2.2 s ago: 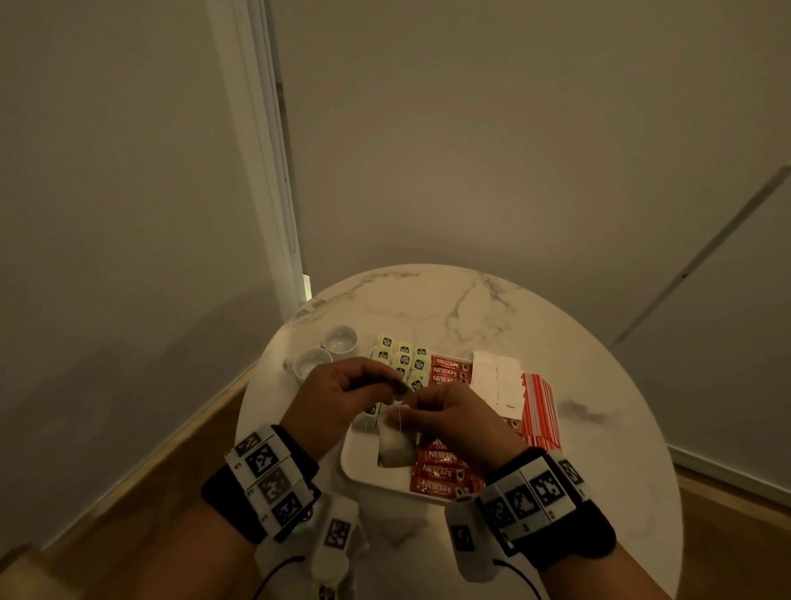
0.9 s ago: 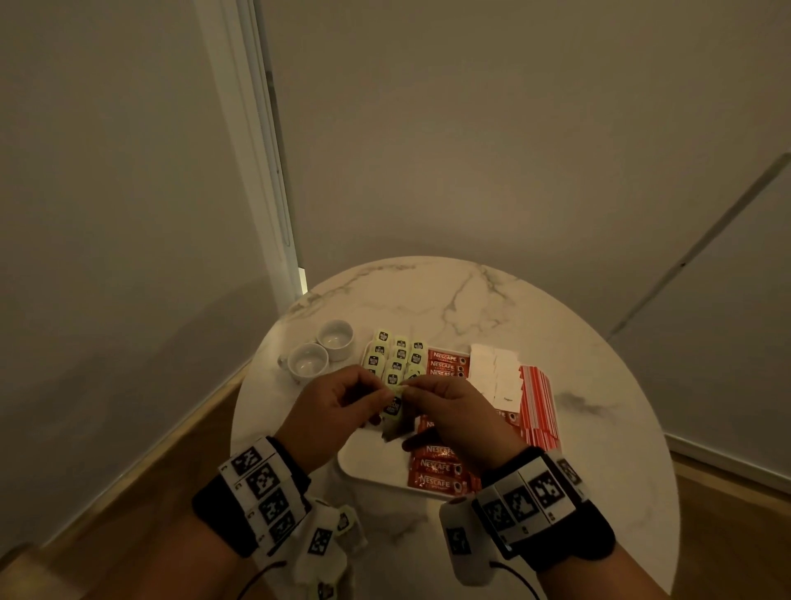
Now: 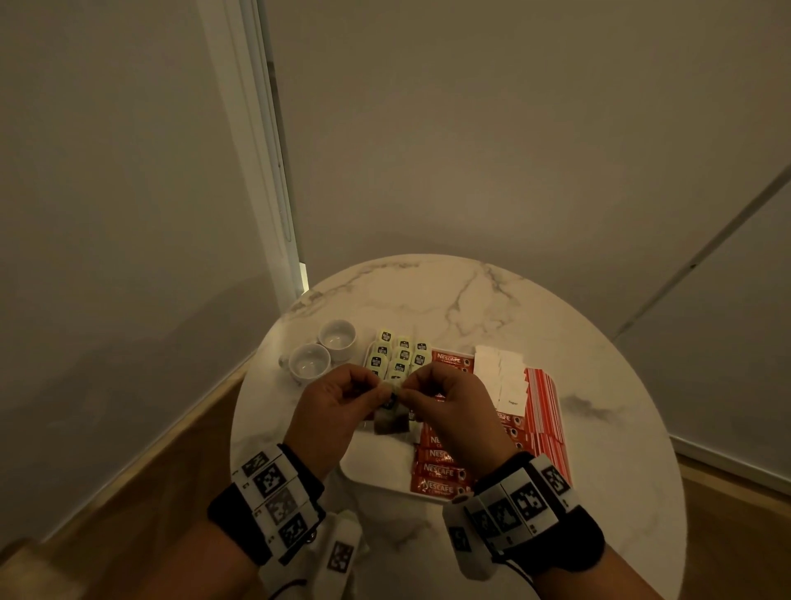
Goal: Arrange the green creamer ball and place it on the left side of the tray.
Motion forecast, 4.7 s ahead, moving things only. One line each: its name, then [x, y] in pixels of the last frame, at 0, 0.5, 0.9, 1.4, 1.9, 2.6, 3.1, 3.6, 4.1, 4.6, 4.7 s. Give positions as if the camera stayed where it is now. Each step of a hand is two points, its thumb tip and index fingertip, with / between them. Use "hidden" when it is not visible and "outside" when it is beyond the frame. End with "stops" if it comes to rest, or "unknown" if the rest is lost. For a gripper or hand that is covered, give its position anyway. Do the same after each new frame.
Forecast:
green-tagged tea bag: [392, 413] [391, 422] [371, 437] [363, 419] stops
green-tagged tea bag: [347, 532] [347, 532] [347, 532] [347, 532] [347, 532] [367, 533] [390, 457] [388, 421] [385, 420] hidden hidden
green-tagged tea bag: hidden hidden hidden hidden hidden [271, 499] [280, 463] [302, 443] [335, 412] [368, 417] [376, 420]
left hand: [383, 390]/[382, 387] [391, 409]/[387, 396] [371, 451]/[354, 433] [354, 451]/[363, 432] [329, 434]/[334, 418] [268, 514]/[268, 481] [274, 458]/[279, 461] [295, 430]/[302, 436] [346, 424]/[341, 387] [378, 421]/[377, 359] [384, 425]/[381, 367]
right hand: [400, 389]/[402, 392] [395, 394]/[391, 380] [380, 425]/[371, 419] [374, 403]/[367, 398] [360, 470]/[355, 465] [366, 538]/[361, 514] [393, 448]/[389, 445] [397, 414]/[393, 408] [393, 414]/[393, 406] [366, 406]/[370, 401] [375, 406]/[378, 403]

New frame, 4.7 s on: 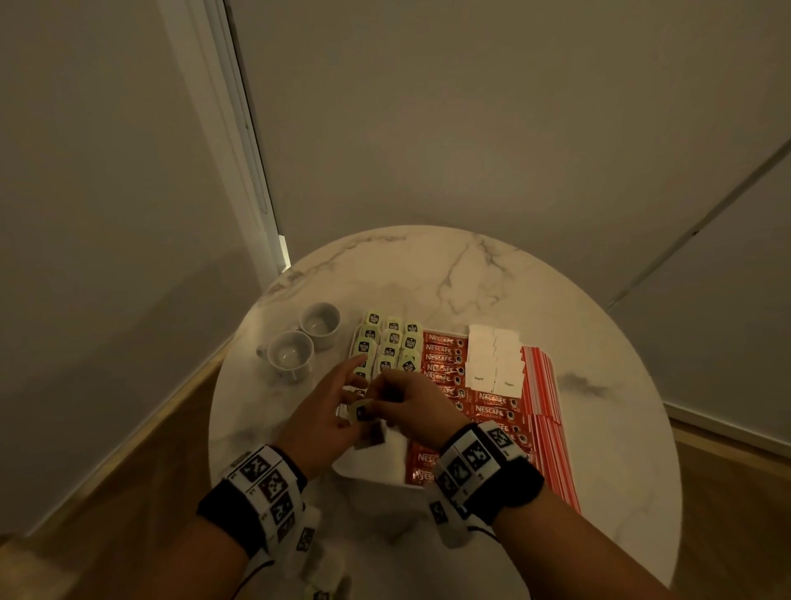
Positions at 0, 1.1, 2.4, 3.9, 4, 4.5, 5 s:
green-tagged tea bag: [365, 418] [401, 421] [401, 432] stops
green-tagged tea bag: hidden hidden [301, 526] [348, 441] [348, 438] [345, 428] [347, 448]
green-tagged tea bag: hidden hidden hidden [302, 493] [301, 483] [302, 435] [335, 399]
left hand: [375, 423]/[369, 360] [386, 457]/[386, 444] [296, 491]/[289, 484] [302, 500]/[318, 484] [298, 493]/[312, 472] [306, 442]/[306, 419] [334, 398]/[332, 377]
right hand: [363, 403]/[366, 399] [409, 412]/[406, 407] [308, 521]/[299, 497] [358, 420]/[357, 420] [359, 417]/[357, 417] [342, 401]/[349, 403] [353, 406]/[357, 409]

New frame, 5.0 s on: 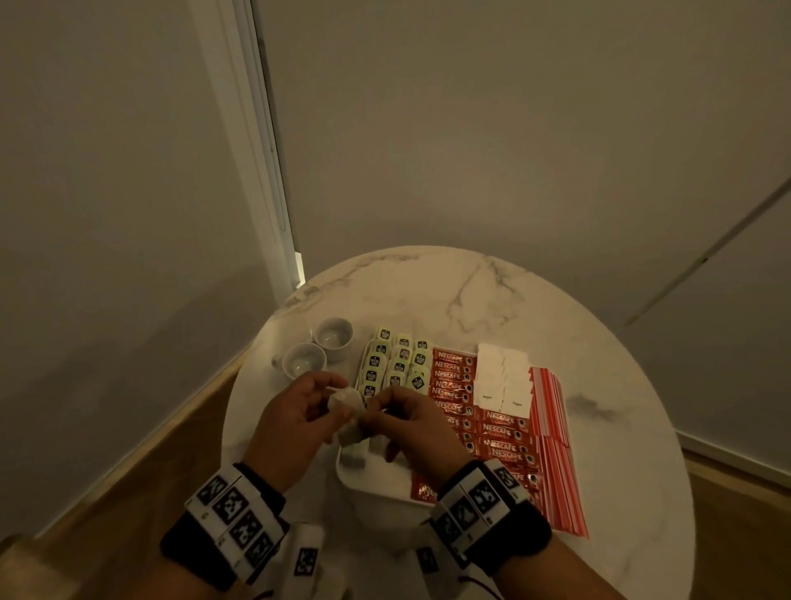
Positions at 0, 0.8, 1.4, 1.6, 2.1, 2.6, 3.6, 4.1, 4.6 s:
green-tagged tea bag: [347, 407] [349, 364] [380, 401] [394, 415] [386, 415] [387, 410] [395, 409] [399, 407] [404, 411]
left hand: [347, 407]/[345, 386] [341, 341]/[347, 336] [376, 382]/[390, 392] [394, 401]/[400, 416] [382, 395]/[398, 410] [373, 394]/[404, 395] [385, 400]/[402, 396] [400, 403]/[406, 416] [414, 423]/[411, 423]
right hand: [365, 416]/[368, 418] [391, 462]/[389, 442] [407, 387]/[405, 395] [404, 364]/[402, 368] [390, 394]/[392, 392] [403, 412]/[407, 406] [414, 393]/[414, 405] [419, 406]/[410, 405] [416, 398]/[418, 406]

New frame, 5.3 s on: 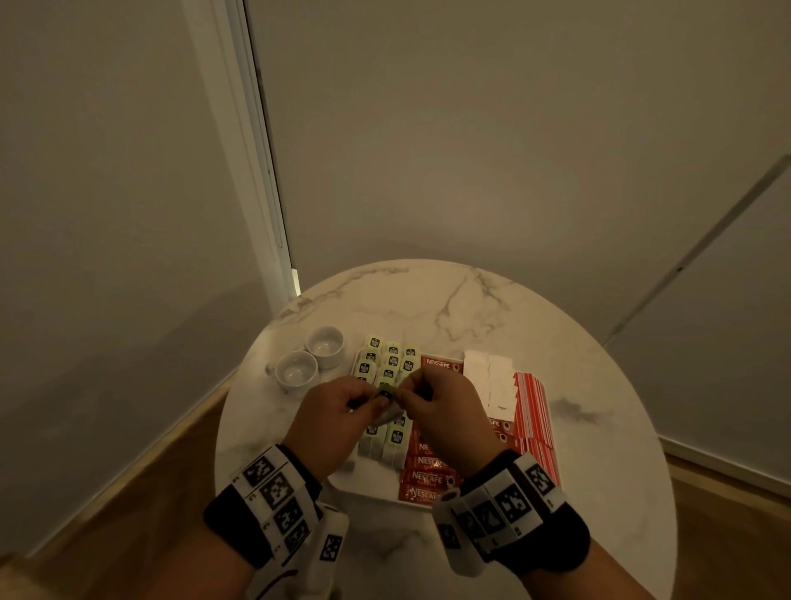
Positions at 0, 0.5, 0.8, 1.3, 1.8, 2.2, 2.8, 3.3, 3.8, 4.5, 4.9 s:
green-tagged tea bag: [387, 403] [388, 393] [386, 389] [385, 392] [394, 408] [388, 416] [376, 447] stops
left hand: [385, 397]/[384, 405] [392, 389]/[385, 394] [388, 390]/[381, 396] [394, 398]/[397, 392] [384, 396]/[383, 415] [381, 404]/[380, 422] [378, 455]/[372, 441] [341, 468]/[353, 463] [336, 479]/[360, 442] [319, 479]/[326, 460] [290, 551]/[308, 504]
right hand: [395, 385]/[398, 394] [400, 377]/[400, 390] [392, 377]/[386, 394] [396, 377]/[393, 385] [399, 376]/[401, 387] [387, 385]/[386, 391] [379, 424]/[379, 425] [379, 429]/[375, 432] [382, 425]/[378, 428] [357, 442]/[360, 442] outside/[313, 597]

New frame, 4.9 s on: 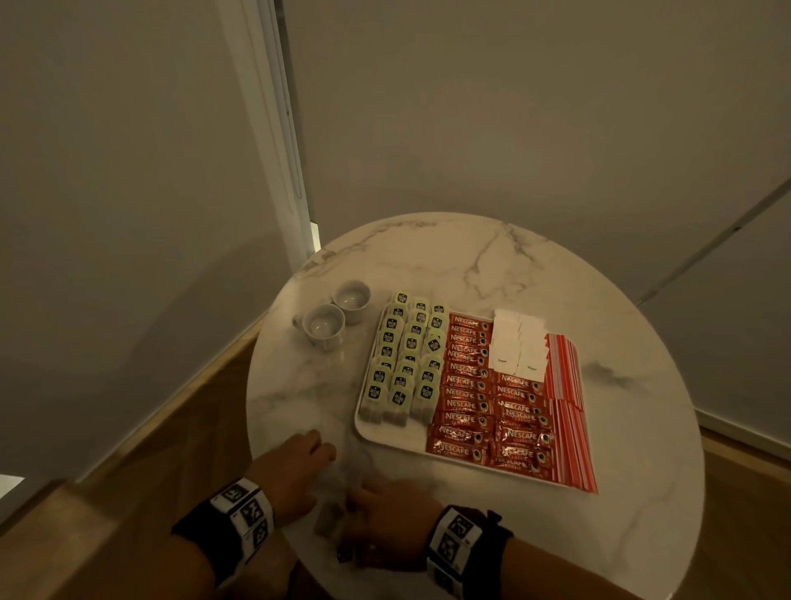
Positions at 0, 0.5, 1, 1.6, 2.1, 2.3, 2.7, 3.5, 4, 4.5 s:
green-tagged tea bag: [331, 521] [350, 486] [368, 452] [379, 416] [385, 412] [383, 414] [383, 413] hidden hidden hidden
green-tagged tea bag: [347, 552] [378, 515] [399, 500] [417, 527] [420, 538] [420, 535] [420, 474] [412, 418] [408, 414] [416, 416]
left hand: [322, 494]/[338, 452] [363, 532]/[380, 485] [371, 449]/[366, 456] [369, 402]/[375, 395] [378, 401]/[381, 404] [381, 399]/[385, 399] [379, 405]/[388, 389] [407, 401]/[410, 414] [400, 388]/[404, 393] [415, 403]/[417, 397]
right hand: [363, 560]/[346, 536] [383, 515]/[383, 485] [399, 508]/[392, 471] [409, 495]/[402, 478] [414, 510]/[405, 490] [420, 526]/[406, 492] [418, 473]/[415, 463] [420, 405]/[420, 390] [406, 404]/[415, 415] [420, 396]/[423, 379]

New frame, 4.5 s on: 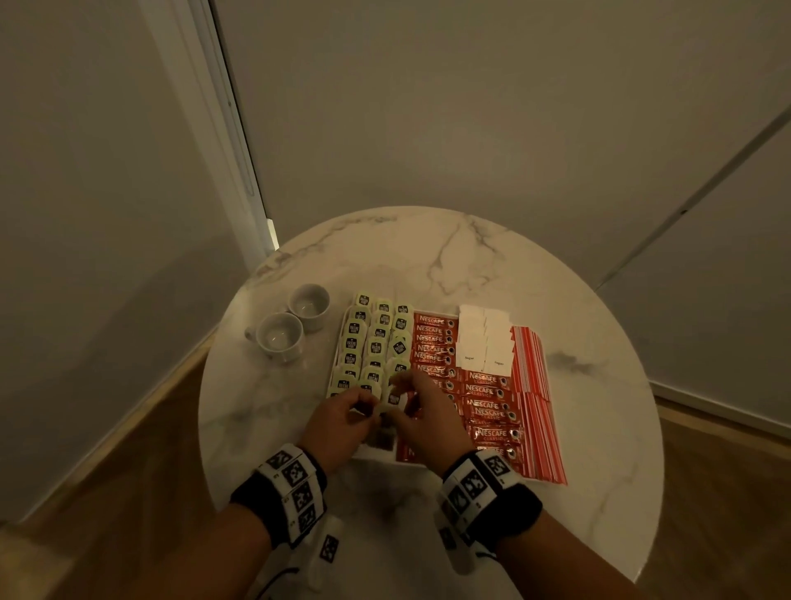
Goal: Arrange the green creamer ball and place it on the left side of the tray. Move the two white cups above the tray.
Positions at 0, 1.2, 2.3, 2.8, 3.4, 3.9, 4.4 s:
green-tagged tea bag: [383, 428] [362, 499] stops
white tray of sachets: [444, 388] [439, 391] [430, 443] stops
small white cup: [279, 335] [279, 335] [279, 335] [282, 334] [281, 333] [376, 292] [408, 310]
small white cup: [309, 304] [309, 304] [309, 304] [309, 304] [303, 301] [424, 288] [450, 306]
left hand: [381, 414]/[382, 408] [318, 396]/[314, 391] [296, 456]/[304, 475] [307, 355]/[270, 311] [311, 344]/[277, 325] [394, 309]/[376, 276] [421, 325]/[407, 289]
right hand: [386, 407]/[387, 388] [542, 403]/[557, 401] [555, 454]/[545, 489] [454, 353]/[481, 308] [299, 319]/[304, 279] [414, 309]/[432, 271] [438, 326]/[460, 292]

